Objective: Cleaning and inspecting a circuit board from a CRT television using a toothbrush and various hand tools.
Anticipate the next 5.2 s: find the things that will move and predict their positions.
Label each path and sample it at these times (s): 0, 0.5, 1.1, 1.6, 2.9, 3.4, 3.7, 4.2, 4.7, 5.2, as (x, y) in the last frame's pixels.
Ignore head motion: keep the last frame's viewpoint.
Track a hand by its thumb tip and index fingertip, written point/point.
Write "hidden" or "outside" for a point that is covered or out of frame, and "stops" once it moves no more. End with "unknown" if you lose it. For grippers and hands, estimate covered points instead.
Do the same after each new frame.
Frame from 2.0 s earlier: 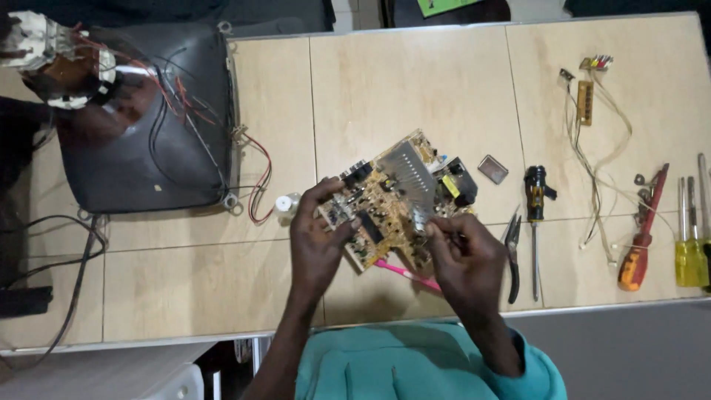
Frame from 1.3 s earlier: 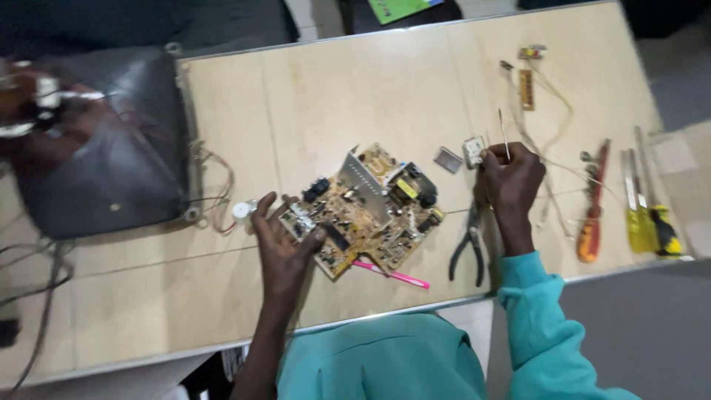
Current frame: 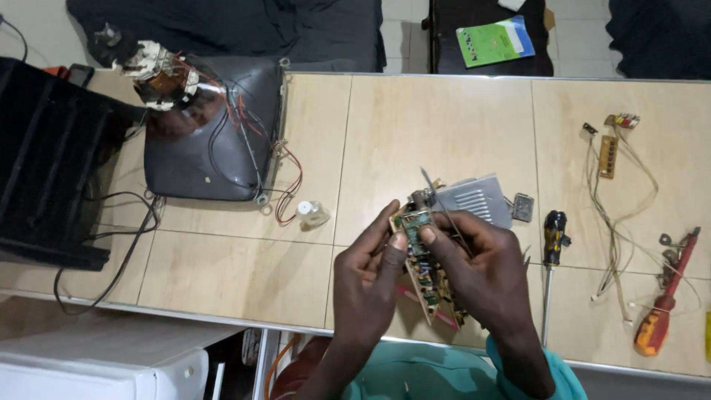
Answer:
television circuit board: (444, 244) (462, 239) (452, 252) (425, 239) (409, 227) (416, 237) (410, 237) (415, 233) (415, 214) (403, 201)
thin metal pick tool: (442, 207) (549, 178) (517, 202) (478, 204) (458, 258) (459, 273) stops
pink toothbrush: (433, 312) (433, 312) (433, 312) (433, 312) (433, 312) (401, 314) (436, 335) (455, 236) (432, 252) (444, 200)
left hand: (403, 239)/(398, 201) (499, 284)/(479, 196) (473, 300)/(435, 205) (414, 271)/(414, 195) (404, 239)/(394, 180) (402, 250)/(402, 195) (400, 250)/(397, 191) (407, 256)/(405, 195) (405, 245)/(403, 189) (396, 223)/(387, 167)
right hand: (424, 232)/(418, 225) (526, 214)/(500, 220) (486, 229)/(477, 247) (457, 234)/(448, 254) (456, 261)/(461, 248) (401, 321)/(403, 310) (457, 364)/(443, 351) (458, 264)/(458, 245) (431, 277)/(433, 279) (437, 221)/(439, 220)

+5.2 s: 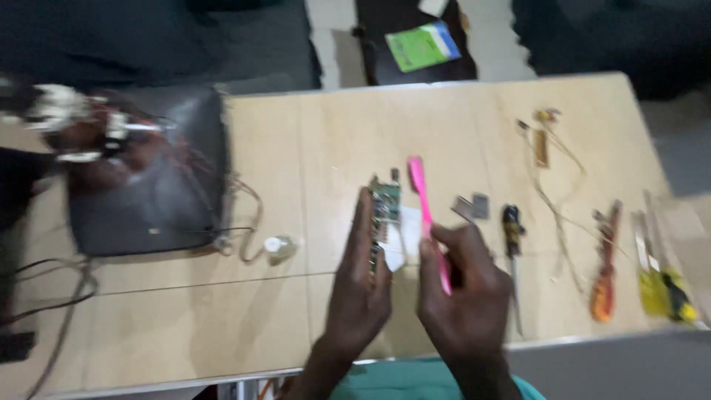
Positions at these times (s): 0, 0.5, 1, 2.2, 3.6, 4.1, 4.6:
television circuit board: (387, 227) (401, 239) (410, 291) (471, 333) (501, 301) (466, 300) (453, 297)
pink toothbrush: (429, 222) (454, 243) (456, 250) stops
left hand: (382, 250)/(365, 195) (384, 260)/(378, 203) (352, 305)/(361, 240) (462, 370)/(483, 277) (484, 335)/(505, 251) unknown
right hand: (423, 242)/(424, 240) (454, 264)/(458, 270) (459, 288)/(457, 280) (545, 310)/(523, 292) (547, 276)/(518, 269) (527, 259)/(514, 301) (513, 270)/(491, 289)

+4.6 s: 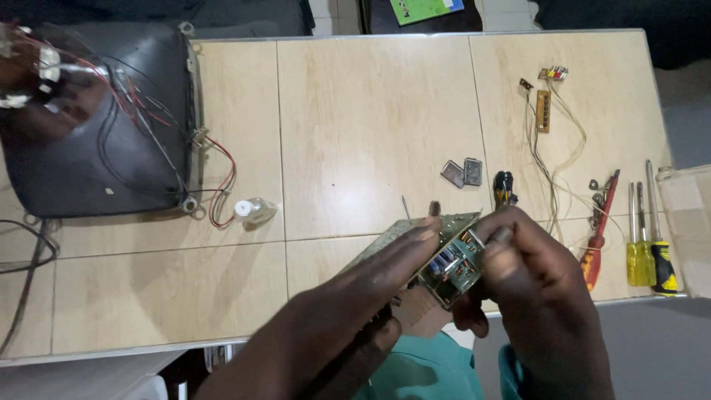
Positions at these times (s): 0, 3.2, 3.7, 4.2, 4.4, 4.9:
television circuit board: (431, 272) hidden (240, 185) (302, 144) (336, 122) (419, 186)

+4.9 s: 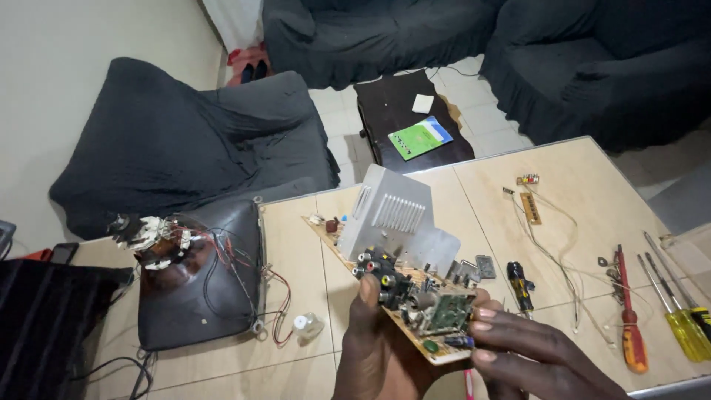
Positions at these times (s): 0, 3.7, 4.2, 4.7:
television circuit board: (400, 272) hidden (463, 348) (364, 337)

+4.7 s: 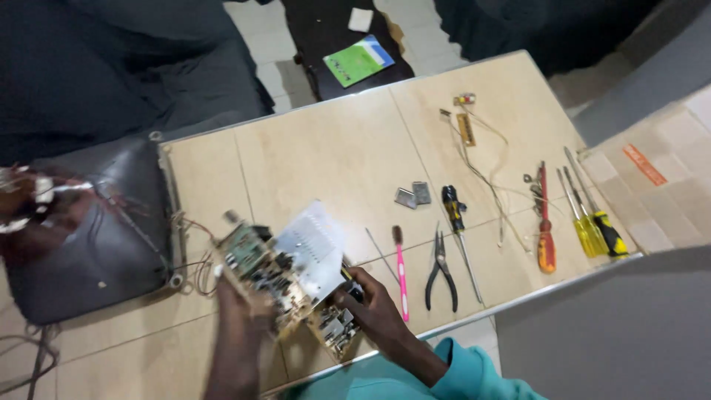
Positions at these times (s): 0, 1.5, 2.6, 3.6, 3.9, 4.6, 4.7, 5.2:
television circuit board: (294, 283) (309, 262) (314, 252) (306, 251) (304, 252) (314, 253) stops
thin metal pick tool: (382, 256) (381, 218) (343, 221) (335, 224) (334, 224) (323, 190) (322, 185) (325, 181)
left hand: (289, 295)/(251, 258) (312, 292)/(277, 219) (327, 253)/(310, 210) (306, 249)/(301, 212) (303, 249)/(299, 214) (308, 248)/(300, 205) (306, 247)/(297, 203) (304, 246)/(304, 202)
right hand: (333, 292)/(329, 271) (390, 232)/(374, 227) (358, 226)/(363, 229) (343, 228)/(340, 223) (345, 227)/(340, 222) (317, 202)/(336, 230) (317, 202)/(337, 226) (318, 200)/(331, 224)

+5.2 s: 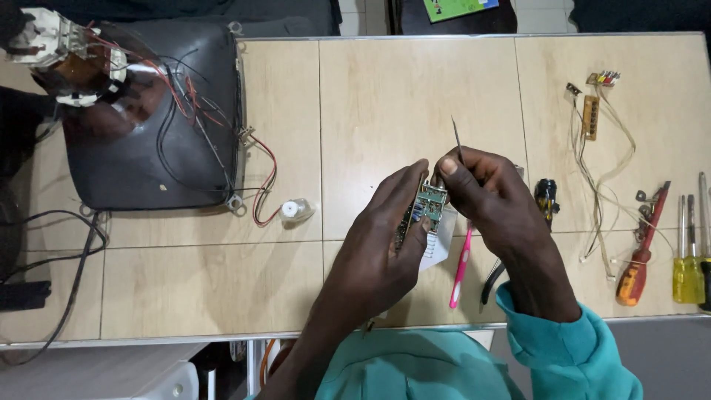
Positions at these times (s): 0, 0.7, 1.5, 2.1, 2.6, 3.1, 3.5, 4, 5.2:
television circuit board: (424, 222) (411, 250) (387, 246) (383, 242) (479, 268) (592, 265) (642, 287) (658, 296) (583, 286)
thin metal pick tool: (458, 141) (468, 176) (419, 204) (403, 203) (512, 232) (525, 299) (539, 311) hidden hidden
left hand: (424, 219)/(425, 161) (411, 224)/(414, 166) (386, 215)/(385, 160) (392, 217)/(380, 180) (489, 276)/(440, 187) (552, 330)/(544, 225) (603, 364)/(584, 255) outside/(614, 276) (556, 352)/(505, 235)
right hand: (442, 162)/(443, 194) (478, 193)/(451, 176) (431, 219)/(409, 196) (424, 219)/(400, 196) (534, 267)/(476, 231) (562, 325)/(504, 307) (575, 334)/(514, 311) (564, 344)/(520, 332) (524, 326)/(498, 304)

